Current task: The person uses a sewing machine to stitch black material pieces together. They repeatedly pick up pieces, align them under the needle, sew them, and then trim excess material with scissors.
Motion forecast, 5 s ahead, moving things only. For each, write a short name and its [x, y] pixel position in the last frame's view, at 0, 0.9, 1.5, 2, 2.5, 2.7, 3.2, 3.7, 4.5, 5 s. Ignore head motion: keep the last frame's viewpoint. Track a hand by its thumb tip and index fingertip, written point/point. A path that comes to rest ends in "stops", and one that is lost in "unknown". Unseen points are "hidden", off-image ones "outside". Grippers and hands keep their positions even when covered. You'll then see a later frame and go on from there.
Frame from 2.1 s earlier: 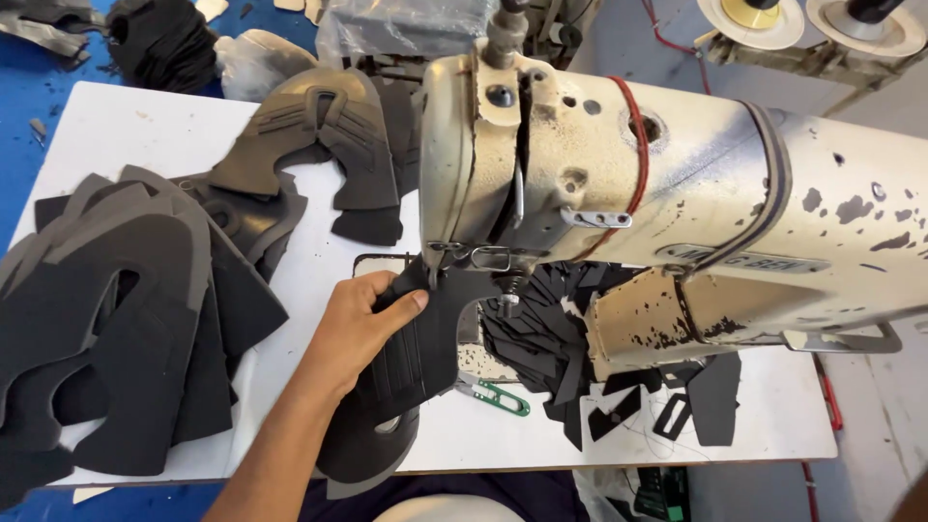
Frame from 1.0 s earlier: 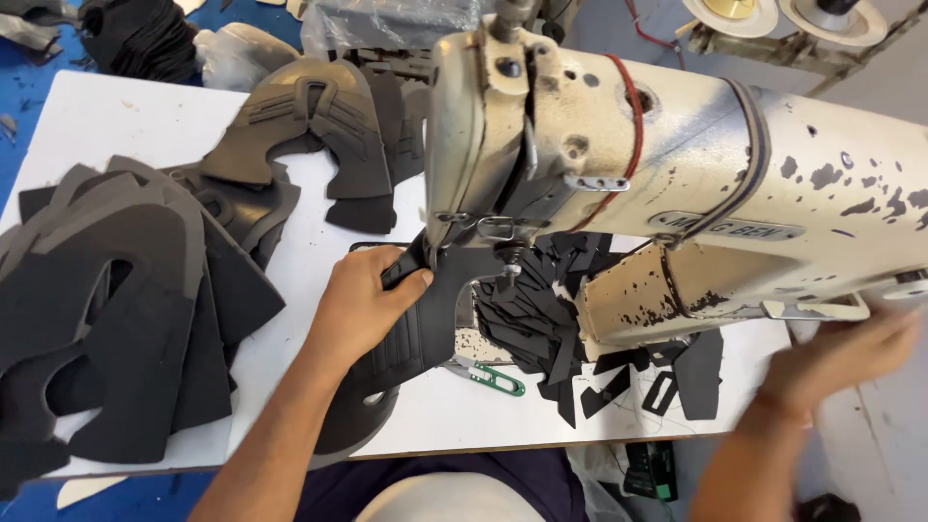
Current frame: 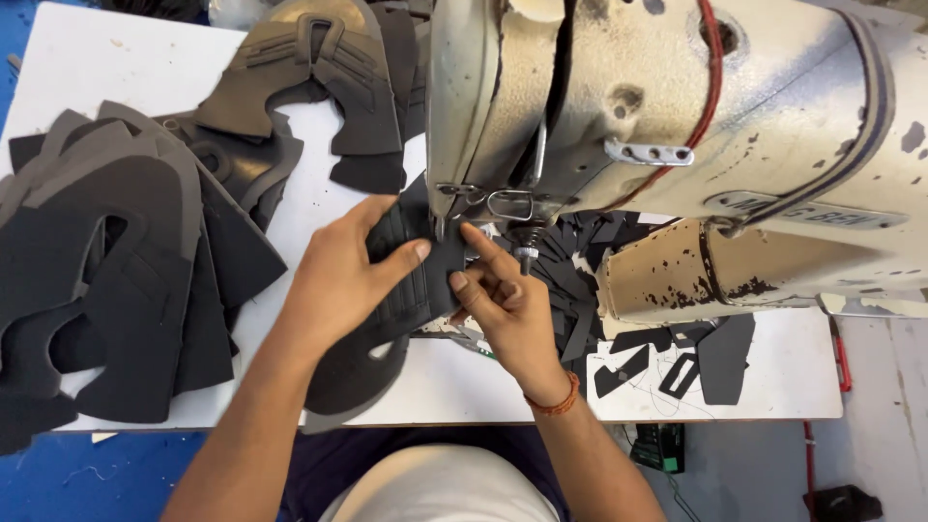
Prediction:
black shoe upper with grey edge: [403, 290] [399, 277] [390, 302] [347, 274] [358, 172] [362, 164] [355, 159] [346, 198] [419, 209] [382, 223]
black shoe upper with grey edge: [104, 235] [104, 235] [104, 235] [104, 235] [104, 235] [104, 235] [104, 235] [104, 235] [104, 235] [110, 273]
green thread snips: [476, 345] [476, 345] [476, 345] [476, 345] [476, 345] [476, 345] [476, 345] [476, 345] [514, 396] [508, 359]
left hand: [423, 241]/[406, 215] [420, 226]/[413, 189] [426, 215]/[428, 173] [433, 269]/[436, 285] [438, 220]/[433, 237] [429, 199]/[434, 193] [426, 193]/[434, 180] [422, 204]/[430, 194] [399, 245]/[397, 228] [231, 282]/[154, 252]
right hand: [457, 281]/[467, 230] [457, 266]/[462, 240] [460, 265]/[463, 244] [458, 273]/[465, 246] [475, 295]/[471, 262] [485, 290]/[460, 250] [678, 283]/[692, 269] [758, 300]/[830, 304] [541, 389]/[540, 372] [512, 377]/[515, 363]

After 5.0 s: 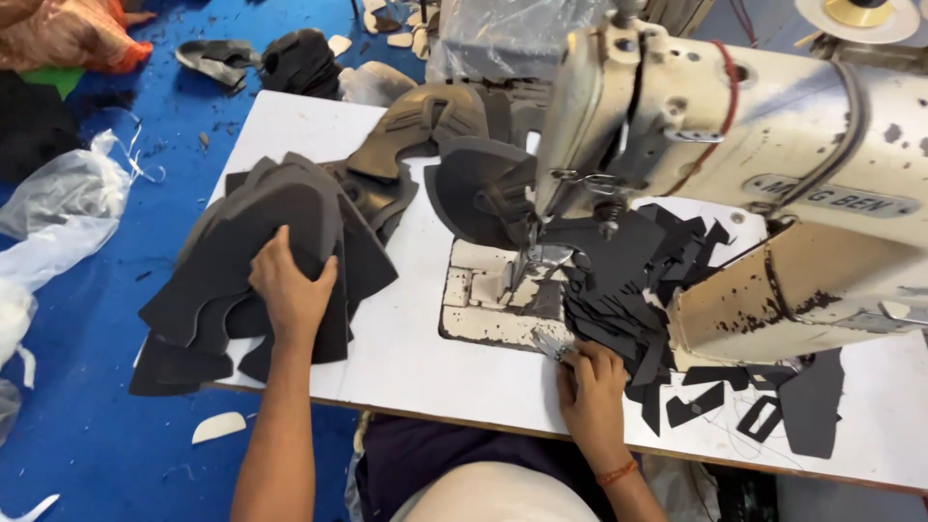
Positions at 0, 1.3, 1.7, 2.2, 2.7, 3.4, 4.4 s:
black shoe upper with grey edge: [261, 239] [525, 382] [557, 355] [533, 360] [541, 371] [542, 376] [559, 381]
green thread snips: [563, 352] hidden [531, 321] stops
small black strip: hidden [624, 286] [525, 399] [527, 426] [521, 430] [521, 442] [527, 446]
left hand: [335, 267]/[287, 233] [468, 419]/[470, 403] [516, 380]/[516, 373] [526, 390]/[530, 371] [536, 402]/[533, 382] [531, 428]/[531, 411] [543, 414]/[541, 409]
right hand: [564, 373]/[568, 358] [638, 297]/[649, 299] [579, 409]/[576, 396] [548, 398]/[542, 362] [557, 414]/[562, 389] [555, 427]/[565, 407] [568, 415]/[570, 402]

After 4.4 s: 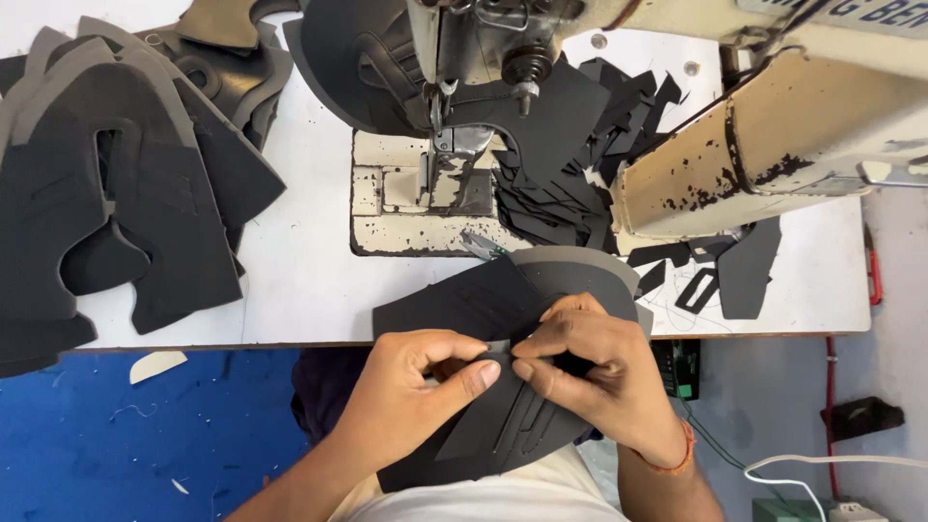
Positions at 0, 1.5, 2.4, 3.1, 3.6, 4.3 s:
black shoe upper with grey edge: [508, 348] [418, 113] [441, 179] [437, 108] [439, 102] [425, 52]
small black strip: [476, 413] [436, 207] [443, 214] [432, 185] [424, 153] hidden
left hand: [494, 372]/[492, 363] [434, 158]/[438, 151] [447, 169]/[443, 164] [437, 169]/[427, 166] [437, 163]/[429, 147] [444, 126]/[446, 101]
right hand: [524, 374]/[526, 358] [474, 190]/[471, 155] [462, 241]/[476, 202] [452, 184]/[470, 156] [465, 208]/[471, 167] [478, 151]/[491, 130]

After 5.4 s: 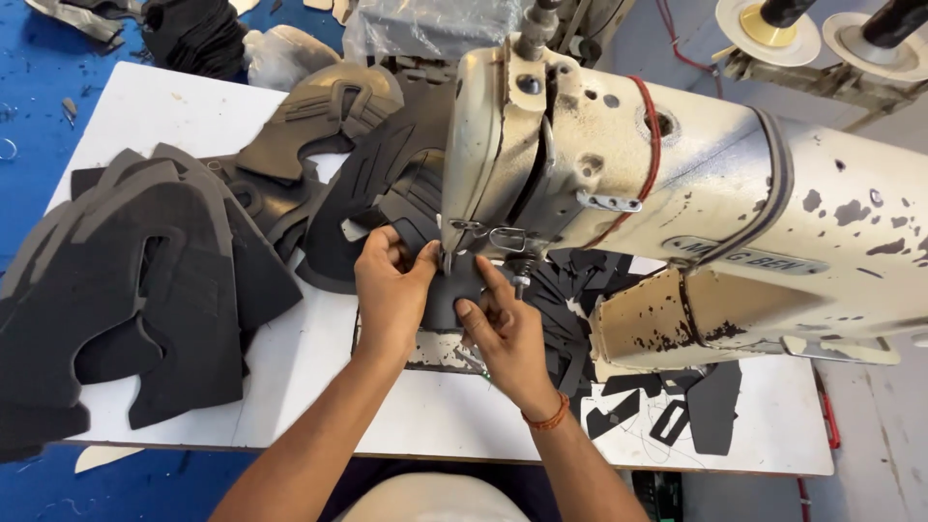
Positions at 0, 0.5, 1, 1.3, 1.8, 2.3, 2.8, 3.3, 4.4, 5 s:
black shoe upper with grey edge: [351, 203] [351, 203] [340, 233] [333, 251] [325, 341] [315, 363] [158, 126] [346, 111] stops
black shoe upper with grey edge: [428, 232] [416, 211] [332, 342] [332, 342] [332, 342] [332, 342] [332, 342] [431, 329] [430, 315] [427, 307]
green thread snips: hidden hidden [487, 380] [503, 392] [396, 374] [400, 375] [473, 392] [486, 386] stops
left hand: [437, 243]/[424, 233] [430, 203]/[426, 213] [341, 373]/[294, 358] [331, 321]/[243, 244] [331, 385]/[315, 371] [313, 416]/[302, 392] outside [443, 292]/[425, 283] [438, 273]/[422, 285] [432, 270]/[419, 264]
right hand: [461, 306]/[479, 258] [468, 308]/[489, 260] [496, 400]/[498, 378] [495, 404]/[496, 388] [402, 357]/[384, 392] [412, 376]/[413, 411] [458, 400]/[469, 392] [497, 333]/[519, 310] [470, 315]/[466, 283] [463, 315]/[464, 283]

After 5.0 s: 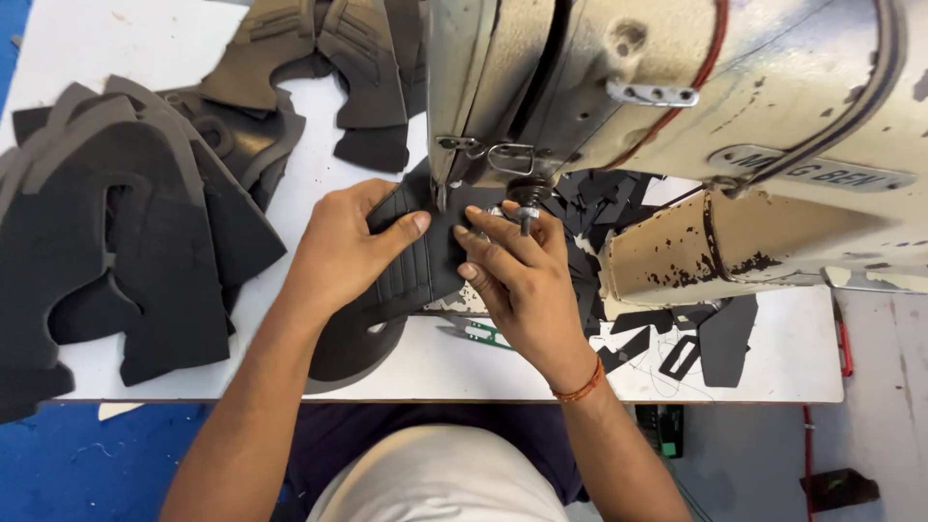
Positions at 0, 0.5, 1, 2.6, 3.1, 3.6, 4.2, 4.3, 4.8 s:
black shoe upper with grey edge: [413, 261] [399, 242] [404, 249] [359, 123] [357, 125] [367, 123] [353, 130] stops
green thread snips: [481, 334] [481, 334] [481, 334] [481, 334] [481, 334] [481, 334] [481, 334] [481, 334] [474, 376]
left hand: [423, 218]/[409, 212] [420, 194]/[414, 187] [426, 177]/[419, 147] [442, 190]/[445, 183] [436, 189]/[439, 170] [430, 187]/[441, 192] [423, 183]/[433, 184] [425, 179]/[430, 191] [351, 203]/[330, 148]
right hand: [460, 268]/[460, 232] [450, 264]/[460, 215] [456, 251]/[466, 213] unknown

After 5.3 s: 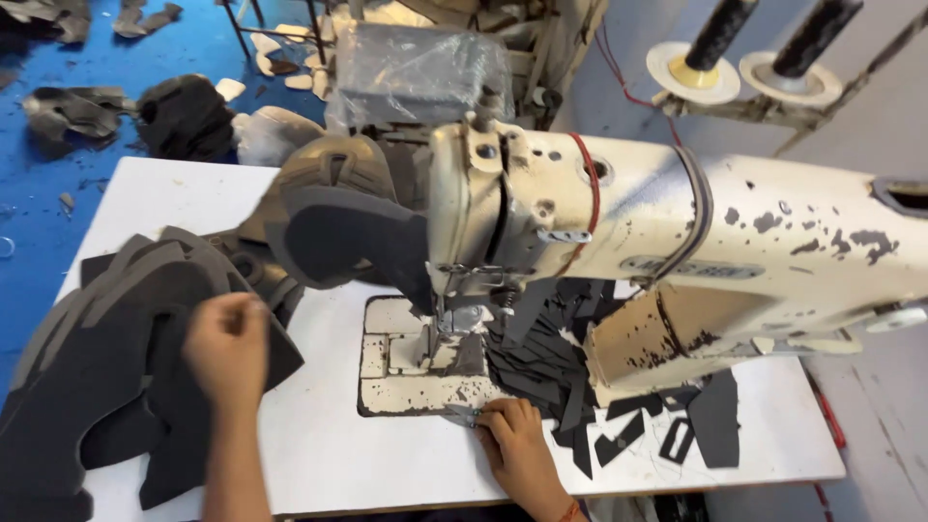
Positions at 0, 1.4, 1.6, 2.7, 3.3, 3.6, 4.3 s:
black shoe upper with grey edge: [157, 336] [378, 383] [402, 392] [483, 408] [486, 392] [474, 414] [478, 434]
green thread snips: [471, 416] hidden [511, 394] [511, 394] [511, 394] hidden hidden
small black strip: hidden hidden hidden [600, 322] [459, 458] [458, 485] [463, 492]
left hand: [263, 305]/[254, 297] [363, 462]/[355, 446] [355, 463]/[339, 439] [441, 447]/[433, 438] [454, 440]/[460, 419] [464, 459]/[466, 424] [471, 458]/[463, 414]
right hand: [479, 433]/[480, 423] [486, 403]/[494, 372] [544, 367]/[557, 347] [617, 359]/[620, 344] [465, 450]/[484, 438] [488, 423]/[496, 403] [496, 470]/[498, 435]

